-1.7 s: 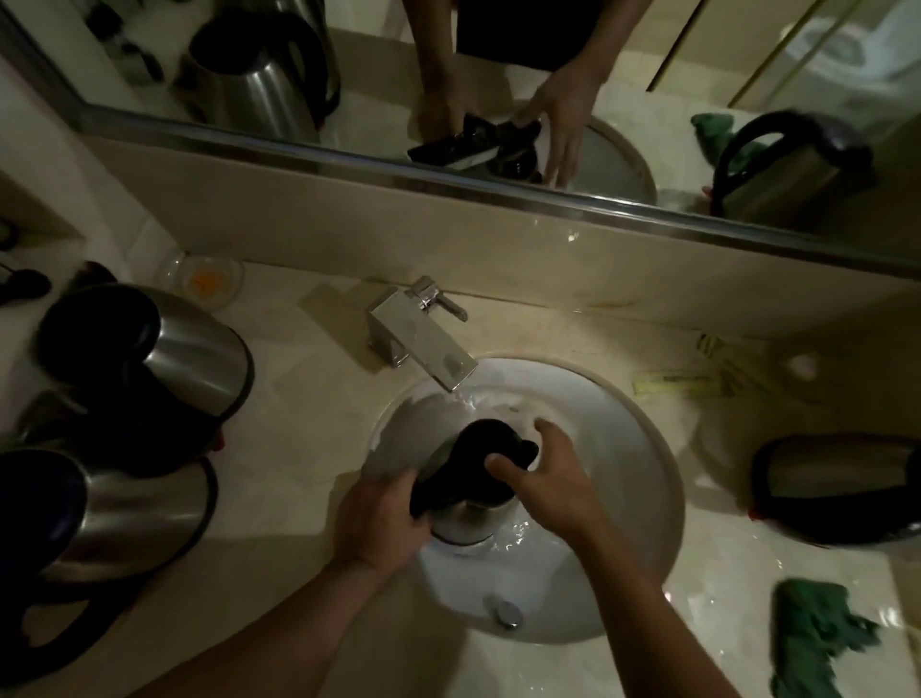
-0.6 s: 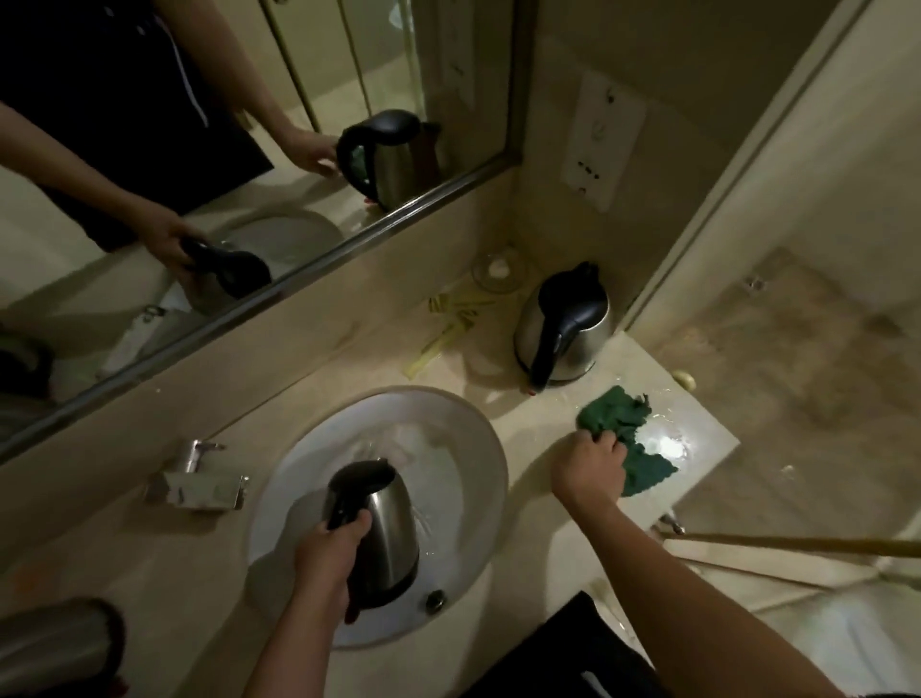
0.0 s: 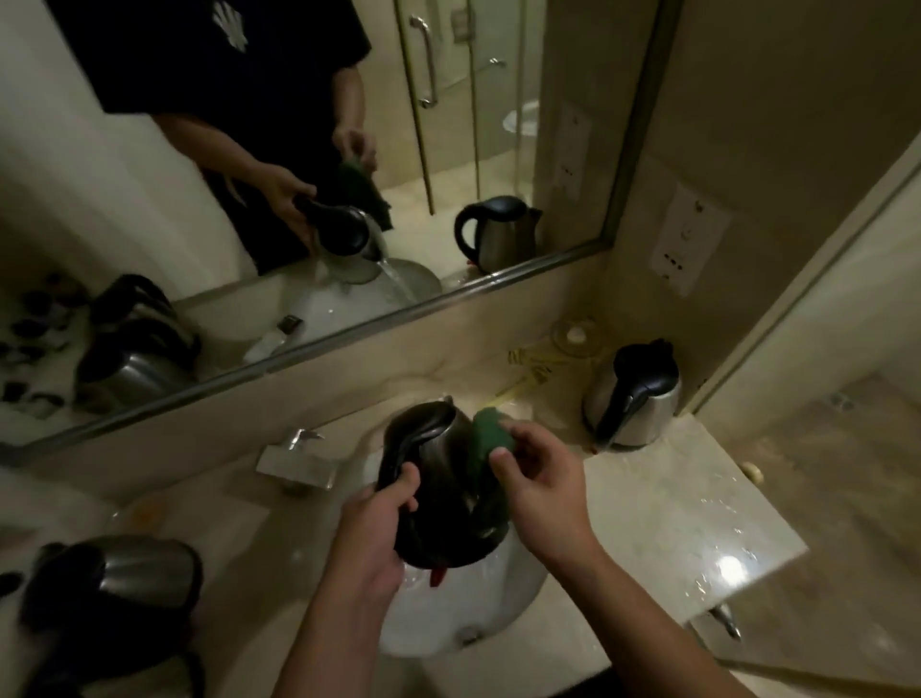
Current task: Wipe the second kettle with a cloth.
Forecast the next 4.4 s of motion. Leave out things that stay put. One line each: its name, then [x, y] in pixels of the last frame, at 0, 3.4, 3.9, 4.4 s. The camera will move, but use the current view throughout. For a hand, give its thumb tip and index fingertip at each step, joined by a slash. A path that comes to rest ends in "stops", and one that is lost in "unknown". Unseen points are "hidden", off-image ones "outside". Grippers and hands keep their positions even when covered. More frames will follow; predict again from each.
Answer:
steel kettle with black handle: [439, 482] [266, 474] [265, 466] [302, 497]
green cloth: [489, 449] hidden [343, 436] [380, 482]
left hand: [418, 469]/[423, 493] [196, 486]/[218, 460] [265, 497]/[273, 488] [291, 514]/[290, 490]

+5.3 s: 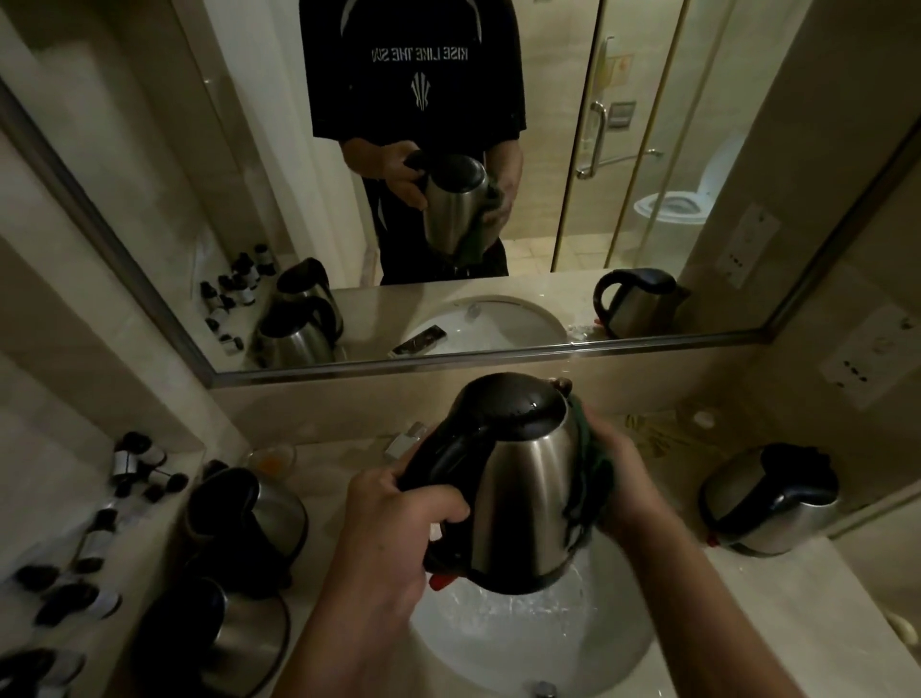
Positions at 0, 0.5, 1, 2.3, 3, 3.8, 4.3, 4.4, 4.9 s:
steel kettle with black handle: [507, 482] [509, 484] [491, 466] [467, 531] [516, 518] [688, 493] [698, 487] [698, 494] [689, 500]
green cloth: [590, 468] [583, 509] [576, 548] [469, 408] [566, 548] [689, 582] [751, 635] [759, 637] [795, 638]
left hand: [465, 510]/[472, 493] [422, 468]/[422, 450] [445, 485]/[447, 475] [434, 515]/[438, 475] [503, 531]/[491, 482] [708, 519]/[678, 458] [732, 528]/[722, 503] [735, 537]/[711, 508] [635, 573]/[619, 554]

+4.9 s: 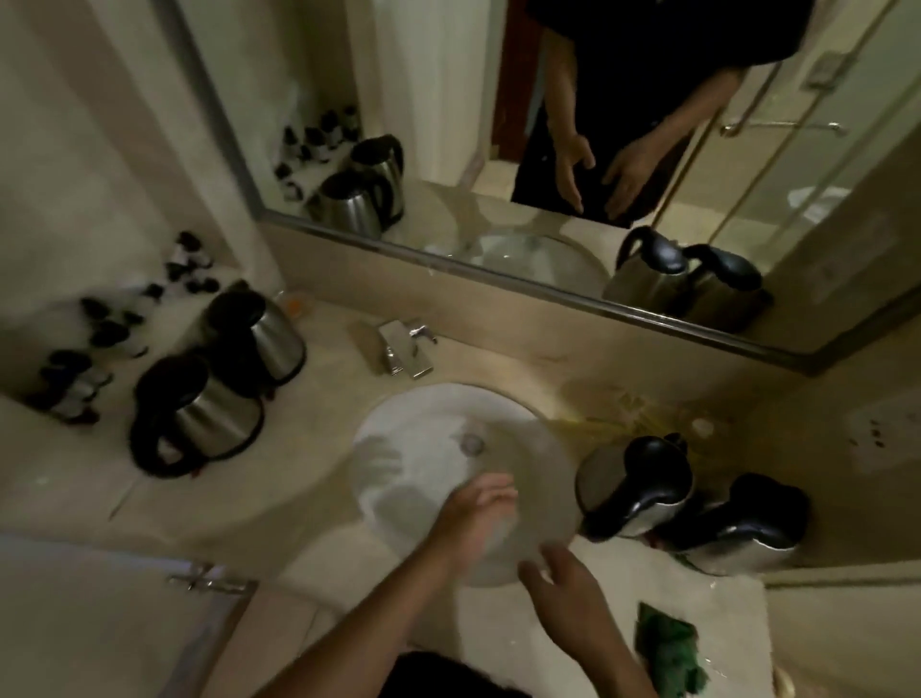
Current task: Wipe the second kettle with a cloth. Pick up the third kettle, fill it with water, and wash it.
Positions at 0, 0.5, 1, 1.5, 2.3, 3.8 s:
steel kettle with black handle: [197, 412] [197, 412] [231, 406] [296, 469] [385, 457] [416, 457]
left hand: [516, 501]/[515, 483] [171, 409]/[167, 390] [138, 431]/[128, 406] [206, 424]/[214, 399] [340, 420]/[343, 405] [385, 421]/[377, 397]
right hand: [518, 557]/[534, 545] [261, 374]/[258, 368] [231, 380]/[226, 373] [307, 382]/[309, 376] [436, 343]/[429, 340] [407, 424]/[446, 402]

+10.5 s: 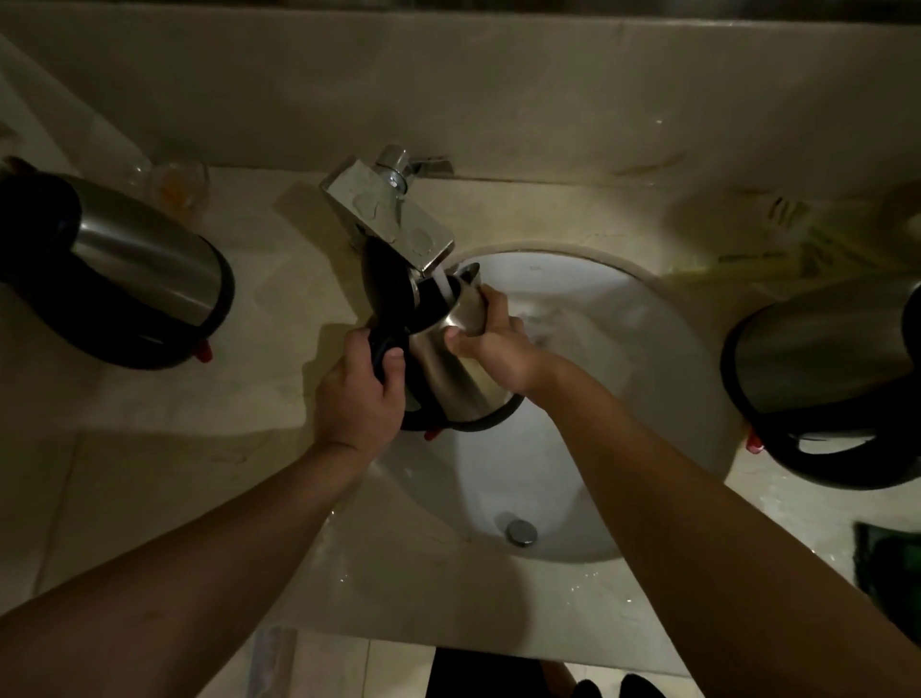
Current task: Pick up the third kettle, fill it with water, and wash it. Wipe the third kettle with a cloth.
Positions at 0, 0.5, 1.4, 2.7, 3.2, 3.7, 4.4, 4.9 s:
steel kettle with black handle: [439, 350] [438, 349] [453, 360] [563, 444] [850, 556] outside hidden hidden
green cloth: [889, 573] [889, 573] [889, 573] [889, 573] [875, 580] outside outside [890, 410]
chrome faucet handle: [424, 167] [424, 167] [406, 153] [454, 164] stops
left hand: [392, 348]/[374, 333] [393, 350]/[373, 338] [411, 380]/[391, 369] [552, 457]/[534, 463] [798, 533]/[782, 515] unknown
right hand: [442, 335]/[479, 284] [441, 326]/[478, 281] [411, 158]/[410, 166] [785, 520]/[763, 559] outside unknown

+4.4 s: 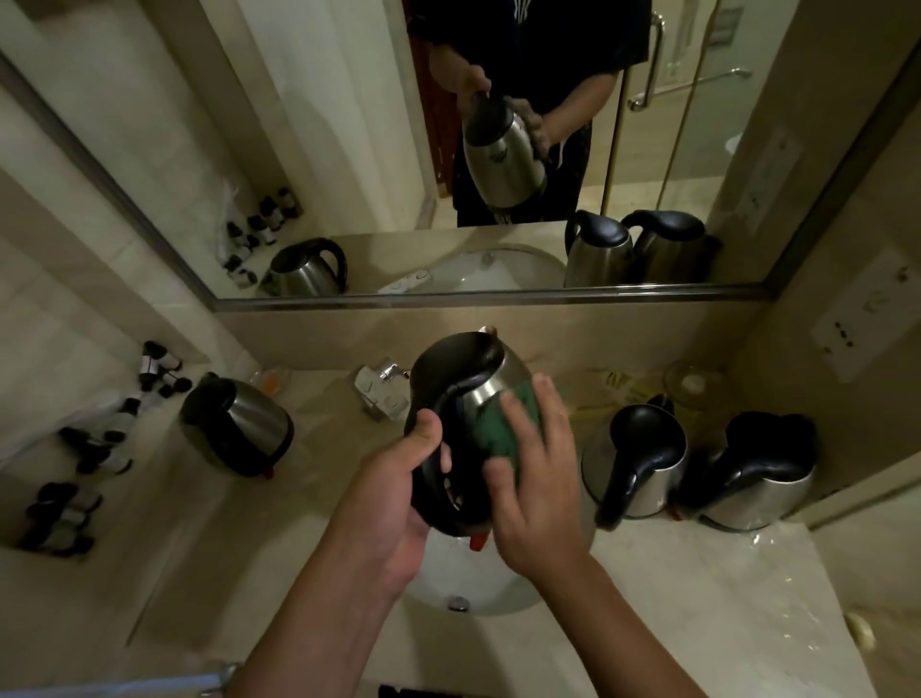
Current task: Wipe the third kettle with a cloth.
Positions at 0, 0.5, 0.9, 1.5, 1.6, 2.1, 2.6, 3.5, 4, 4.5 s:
steel kettle with black handle: [466, 425] [457, 409] [481, 422] [480, 393] [481, 394] [470, 391] [463, 407] [482, 416] [493, 395] [496, 397]
green cloth: [507, 425] [487, 435] [550, 398] [501, 506] [512, 509] [536, 357] [504, 324] [518, 346] [543, 357] [571, 370]
left hand: [431, 412]/[465, 433] [409, 398]/[452, 399] [432, 416]/[442, 440] [431, 397]/[438, 384] [429, 404]/[437, 388] [468, 404]/[470, 428] [460, 417]/[462, 432] [441, 401]/[441, 411] [436, 375]/[440, 357] [470, 403]/[464, 395]
right hand: [495, 442]/[492, 387] [465, 473]/[466, 408] [559, 365]/[517, 372] [512, 451]/[475, 444] [536, 452]/[487, 450] [525, 361]/[531, 313] [516, 330]/[489, 319] [529, 315]/[489, 331] [521, 407]/[475, 423] [588, 372]/[571, 352]

